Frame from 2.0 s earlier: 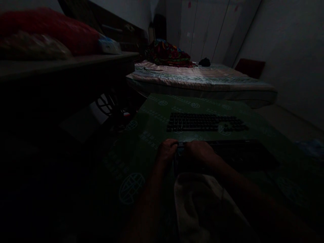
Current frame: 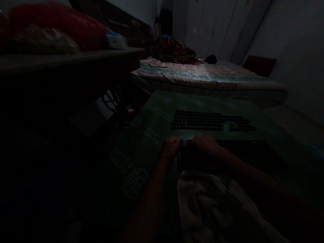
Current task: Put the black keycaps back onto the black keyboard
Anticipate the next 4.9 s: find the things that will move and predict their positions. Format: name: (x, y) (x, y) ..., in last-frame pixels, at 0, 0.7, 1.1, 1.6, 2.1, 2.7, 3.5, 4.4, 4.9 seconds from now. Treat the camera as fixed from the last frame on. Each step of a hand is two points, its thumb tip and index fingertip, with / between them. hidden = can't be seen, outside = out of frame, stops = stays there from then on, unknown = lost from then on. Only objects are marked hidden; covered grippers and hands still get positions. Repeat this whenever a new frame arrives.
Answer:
small blue cleaning brush: (186, 142) (186, 143) (186, 144) (184, 145) (185, 144) (185, 148) (182, 144) (181, 148) (185, 151)
left hand: (181, 137)/(182, 143) (181, 138)/(182, 144) (181, 143)/(184, 141) stops
right hand: (191, 148)/(189, 147) (191, 150)/(191, 150) (191, 151)/(192, 150) (191, 151)/(193, 150) (192, 149)/(193, 149) (191, 153)/(192, 152) (188, 149)/(189, 151) (186, 154)/(187, 154) (193, 155)/(194, 156)

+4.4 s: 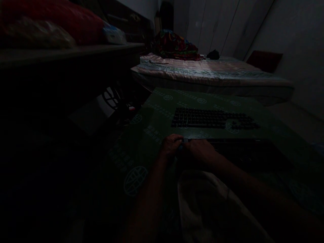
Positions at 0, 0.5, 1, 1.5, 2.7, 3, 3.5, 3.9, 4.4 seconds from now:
small blue cleaning brush: (181, 146) (186, 149) (186, 148) (183, 143) (187, 144) (185, 143) (187, 148) stops
right hand: (187, 152)/(187, 152) (194, 154)/(195, 154) (193, 152)/(194, 152) (189, 149)/(189, 149) (192, 151)/(193, 151) (192, 148)/(192, 148) (193, 154)/(194, 154) stops

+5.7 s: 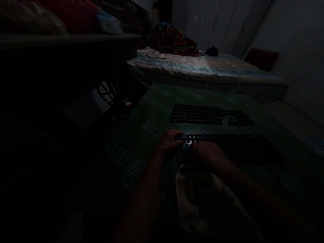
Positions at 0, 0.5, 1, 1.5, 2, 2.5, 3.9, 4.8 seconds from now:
small blue cleaning brush: (187, 146) (185, 143) (186, 144) (186, 142) (186, 142) (183, 138) (195, 139) (192, 138)
left hand: (182, 142)/(184, 135) (181, 139)/(184, 133) (180, 137)/(183, 133) stops
right hand: (192, 155)/(194, 154) (191, 148)/(191, 148) (191, 150)/(193, 151) (192, 148)/(193, 148) (192, 147)/(193, 148) (189, 143)/(190, 144) (198, 142)/(200, 141) (195, 143)/(197, 142)

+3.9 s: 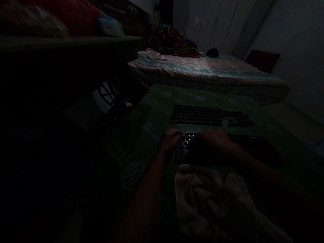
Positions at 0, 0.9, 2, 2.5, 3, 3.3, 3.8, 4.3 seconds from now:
small blue cleaning brush: (194, 140) (191, 139) (187, 137) (188, 138) (188, 139) (192, 140) stops

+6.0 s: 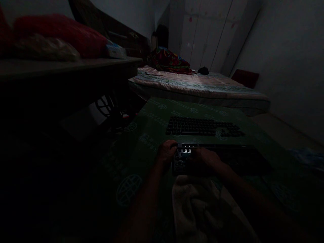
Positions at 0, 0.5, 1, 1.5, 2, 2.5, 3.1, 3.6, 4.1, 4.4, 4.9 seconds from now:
small blue cleaning brush: (189, 155) (184, 149) (186, 149) (184, 148) (178, 151) (187, 152) (184, 151) (184, 151) (184, 148) (184, 151) (187, 156)
right hand: (191, 158)/(193, 158) (186, 151)/(189, 152) (189, 152)/(192, 154) (188, 151)/(191, 153) (183, 155)/(183, 158) (193, 157)/(193, 158) (191, 156)/(189, 155) (191, 155)/(190, 156) (193, 152)/(192, 153) (192, 156)/(191, 157) (196, 162)/(193, 161)

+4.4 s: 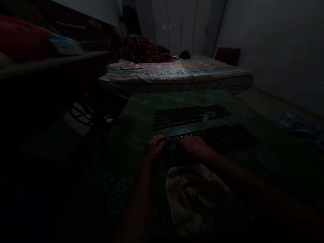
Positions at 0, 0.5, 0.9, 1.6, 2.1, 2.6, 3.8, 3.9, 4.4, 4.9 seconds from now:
small blue cleaning brush: (173, 146) (176, 150) (176, 146) (174, 144) (175, 141) (176, 143) (181, 142) (181, 143) (186, 145) (177, 142)
right hand: (181, 149)/(181, 150) (184, 154)/(183, 153) (184, 149)/(183, 149) (182, 147)/(181, 147) (183, 143)/(182, 143) (183, 145)/(182, 145) (189, 144)/(187, 143) (188, 144)/(187, 144) (190, 147)/(190, 148) (184, 143)/(184, 142)

